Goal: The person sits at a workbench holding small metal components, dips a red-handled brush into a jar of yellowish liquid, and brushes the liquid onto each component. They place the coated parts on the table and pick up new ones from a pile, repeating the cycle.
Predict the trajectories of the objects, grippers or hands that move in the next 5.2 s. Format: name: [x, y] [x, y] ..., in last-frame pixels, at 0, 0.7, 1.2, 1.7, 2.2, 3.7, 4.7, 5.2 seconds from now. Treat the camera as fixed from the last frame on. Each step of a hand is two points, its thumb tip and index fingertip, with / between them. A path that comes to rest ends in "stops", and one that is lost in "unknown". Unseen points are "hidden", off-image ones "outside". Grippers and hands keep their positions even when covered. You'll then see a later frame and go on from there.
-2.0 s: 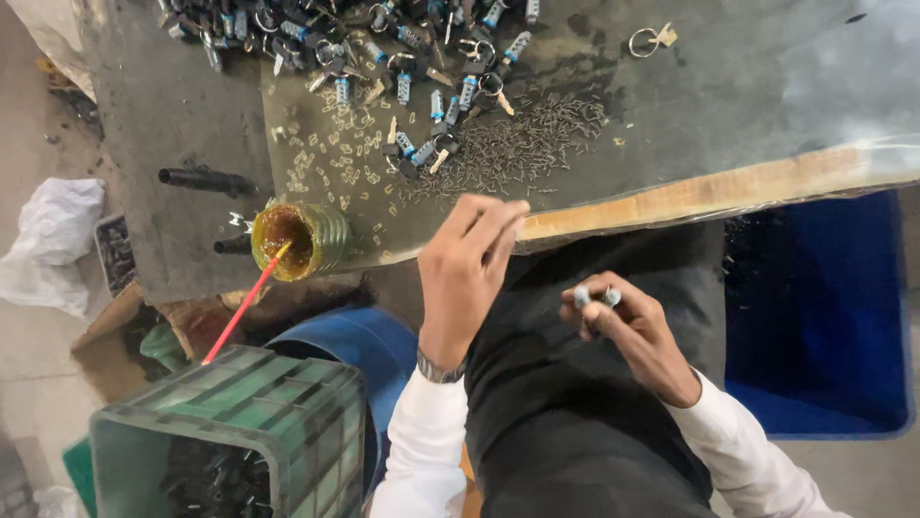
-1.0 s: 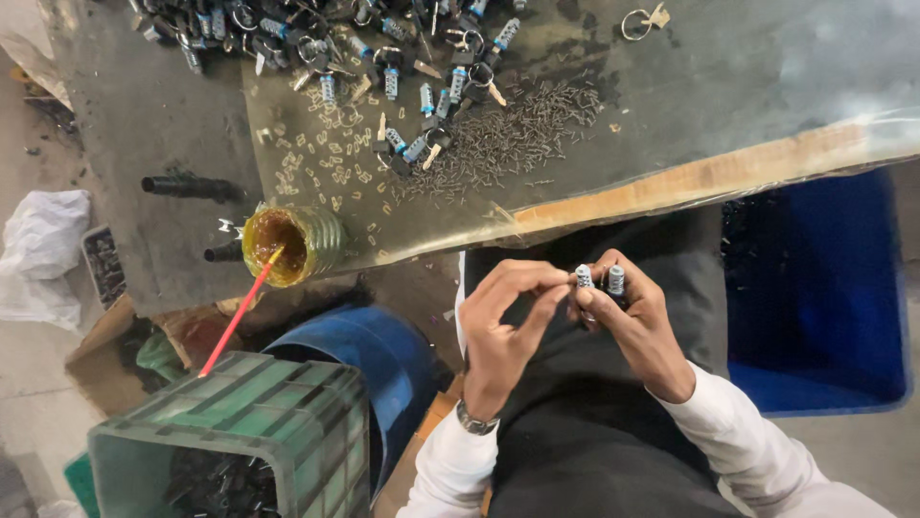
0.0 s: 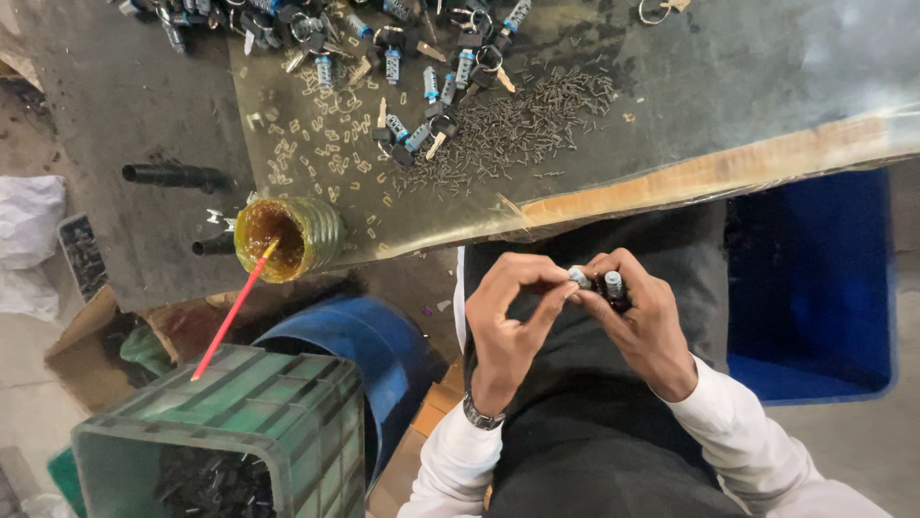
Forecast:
red-handled brush: [236, 309] [223, 307] [317, 330] [452, 317] [458, 313] [224, 305] stops
pair of lock cylinders with keys: [595, 283] [568, 263] [554, 273] [578, 273] [581, 273] [577, 299] [584, 277] [586, 275]
left hand: [567, 285]/[557, 273] [230, 320]/[209, 315] [262, 372]/[271, 348] [385, 339]/[390, 319] [391, 338]/[397, 319] [497, 229]/[474, 193] [566, 284]/[561, 279] [574, 286]/[566, 273]
right hand: [576, 290]/[591, 277] [554, 272]/[553, 273] [540, 288]/[543, 288] [560, 283]/[564, 285] [563, 285]/[570, 284] [582, 301]/[564, 289] [586, 284]/[575, 259] [589, 289]/[583, 268]

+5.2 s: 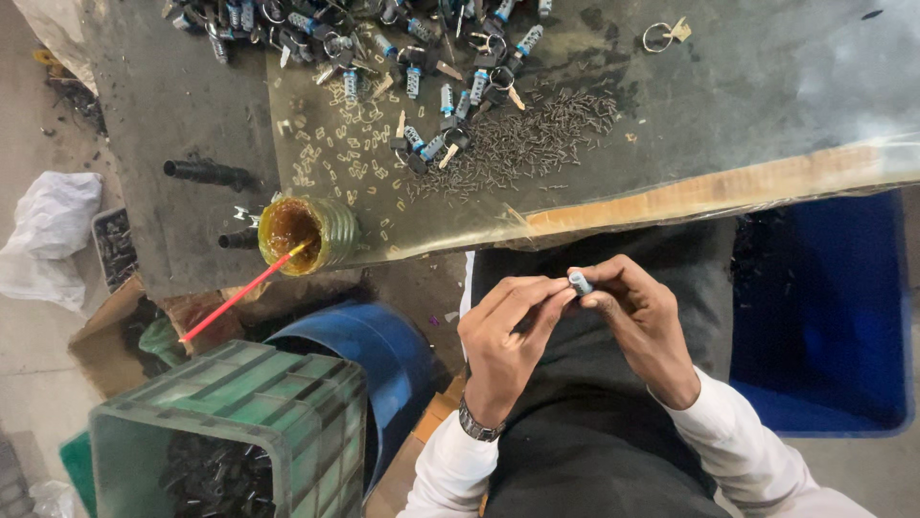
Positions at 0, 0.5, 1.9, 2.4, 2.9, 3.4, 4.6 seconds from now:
red-handled brush: [244, 292] [244, 292] [239, 286] [366, 317] [437, 331] [442, 329] [247, 264]
pair of lock cylinders with keys: [581, 285] [580, 285] [542, 309] [525, 309] [552, 306] [550, 302] [717, 290]
left hand: [565, 293]/[558, 280] [564, 293]/[554, 285] [224, 292]/[219, 282] [313, 335]/[335, 323] [398, 347]/[411, 334] [409, 344]/[415, 328] [545, 296]/[547, 290]
right hand: [583, 299]/[578, 279] [597, 292]/[586, 274] [551, 321]/[541, 305] [540, 318]/[541, 312] [563, 315]/[561, 310] [559, 313]/[563, 307] [744, 303]/[760, 294]

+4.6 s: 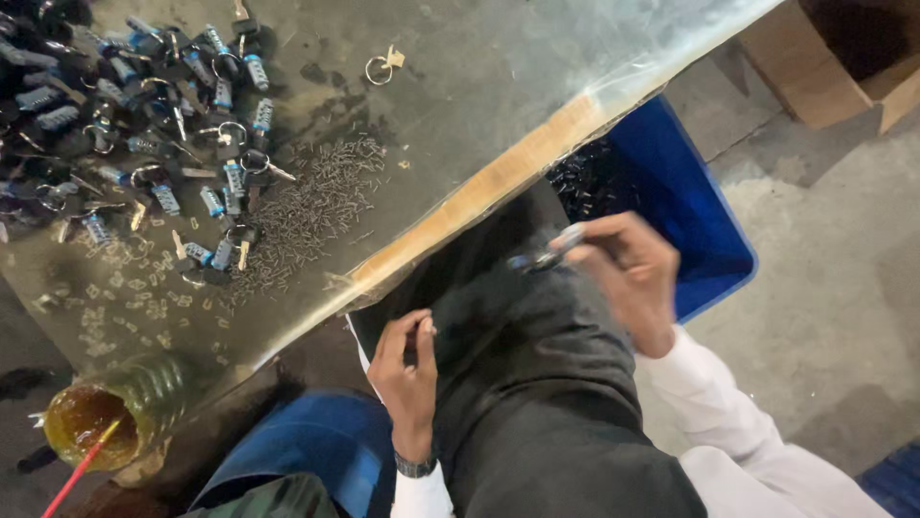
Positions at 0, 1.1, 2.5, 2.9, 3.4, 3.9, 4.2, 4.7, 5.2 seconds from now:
lock cylinder with keys: [234, 178] [234, 178] [234, 178] [234, 178] [234, 178] [234, 178] [234, 178] [228, 164] [155, 45]
left hand: [421, 324]/[421, 317] [507, 339]/[491, 341] [383, 221]/[365, 200] [365, 209]/[351, 194] [301, 222]/[288, 211] [303, 261]/[294, 252] [336, 325]/[329, 315] [397, 339]/[390, 333] [407, 355]/[401, 349]
right hand: [575, 251]/[582, 238] [463, 286]/[447, 268] [466, 365]/[431, 368] [462, 383]/[456, 379] [454, 278]/[430, 229] [427, 270]/[408, 220] [464, 358]/[422, 326] [246, 179]/[188, 165] [133, 92]/[108, 53]

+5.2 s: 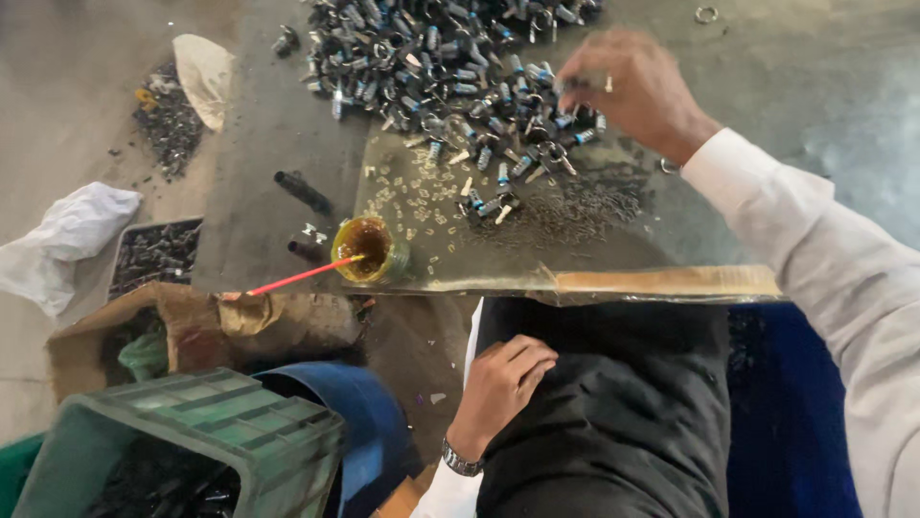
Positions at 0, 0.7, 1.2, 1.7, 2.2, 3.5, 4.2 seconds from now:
red-handled brush: [306, 275] [306, 275] [306, 275] [306, 275] [306, 275] [357, 298] [485, 320]
lock cylinder with keys: [578, 89] [642, 369] [618, 347] [595, 355] [590, 355] [547, 338] [564, 332]
left hand: [551, 366]/[552, 357] [614, 303]/[605, 252] [577, 299]/[576, 291] [589, 342]/[585, 331] [585, 346]/[581, 339] [334, 302]/[343, 292] [456, 316]/[462, 316]
right hand: [551, 104]/[557, 81] [657, 358]/[632, 359] [627, 351]/[617, 339] [602, 366]/[602, 358] [591, 366]/[595, 360] [555, 347]/[548, 344] [578, 341]/[574, 334]

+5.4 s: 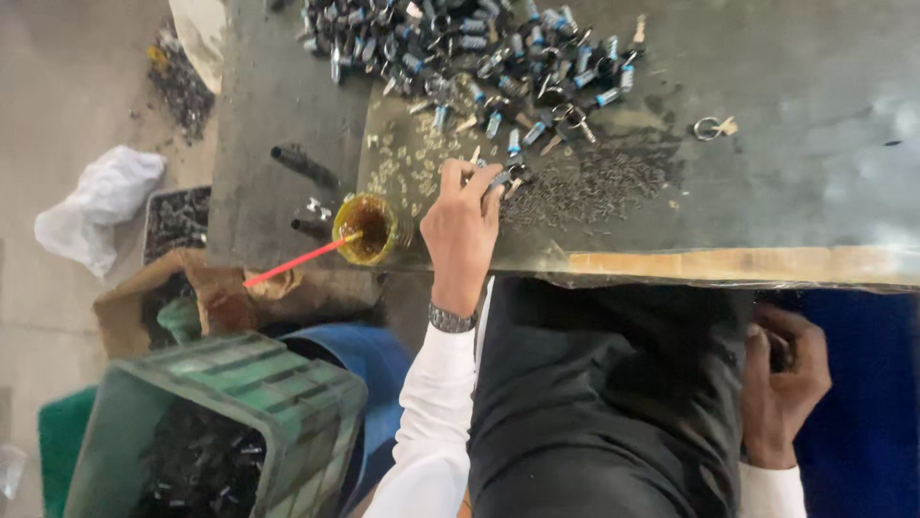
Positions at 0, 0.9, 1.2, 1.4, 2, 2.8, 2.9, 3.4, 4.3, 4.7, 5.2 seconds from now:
lock cylinder with keys: [499, 178] [598, 313] [626, 345] [640, 335] [633, 298] [641, 322] [638, 323] [644, 259] [637, 329] [614, 335] [632, 326]
left hand: [499, 188]/[497, 171] [587, 287]/[583, 261] [602, 268]/[598, 226] [600, 278]/[595, 242] [589, 291]/[587, 283] [594, 318]/[590, 309] [591, 313]/[590, 307] [556, 294]/[561, 296] [597, 332]/[598, 327] [597, 332]/[594, 321] [600, 329]/[597, 319]
right hand: [755, 324]/[768, 316] [592, 329]/[583, 328] [619, 354]/[607, 366] [635, 340]/[623, 357] [614, 294]/[595, 290] [600, 322]/[600, 324] [599, 320]/[603, 318] [630, 260]/[638, 252] [635, 342]/[633, 335] [613, 351]/[606, 351] [651, 333]/[615, 321]

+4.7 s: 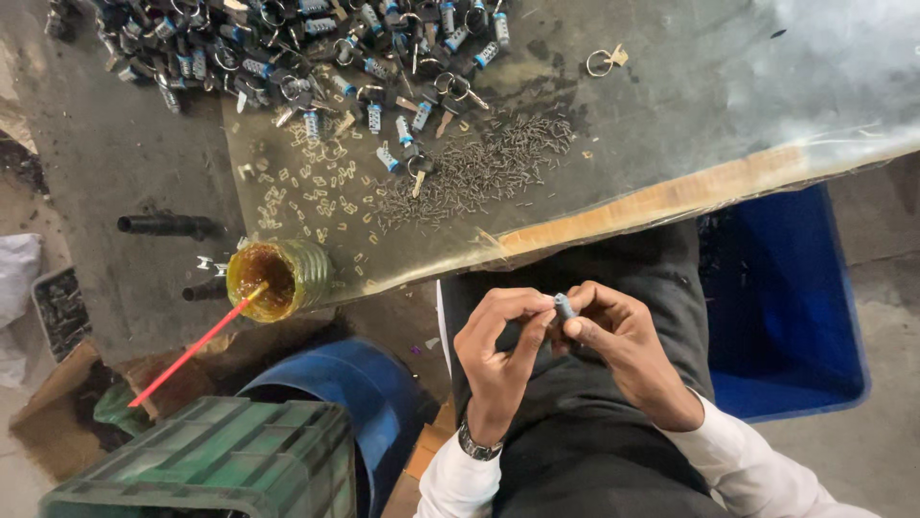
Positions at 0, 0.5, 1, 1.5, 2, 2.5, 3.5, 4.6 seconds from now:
red-handled brush: [198, 345] [198, 345] [198, 345] [198, 345] [198, 334] [411, 343] [205, 405] [199, 345]
lock cylinder with keys: [565, 307] [580, 291] [575, 290] [577, 304] [567, 313] [548, 312] [680, 257] hidden
left hand: [547, 312]/[541, 302] [549, 307]/[543, 298] [560, 295]/[555, 286] [568, 307]/[559, 288] [211, 344]/[180, 334] [376, 355]/[387, 343] [201, 393]/[215, 382] [453, 276]/[449, 272]
right hand: [569, 322]/[562, 322] [600, 291]/[563, 288] [587, 295]/[572, 306] [583, 316]/[577, 300] [570, 330]/[556, 314] [558, 321]/[559, 310] [685, 272]/[692, 268] [414, 132]/[381, 133]

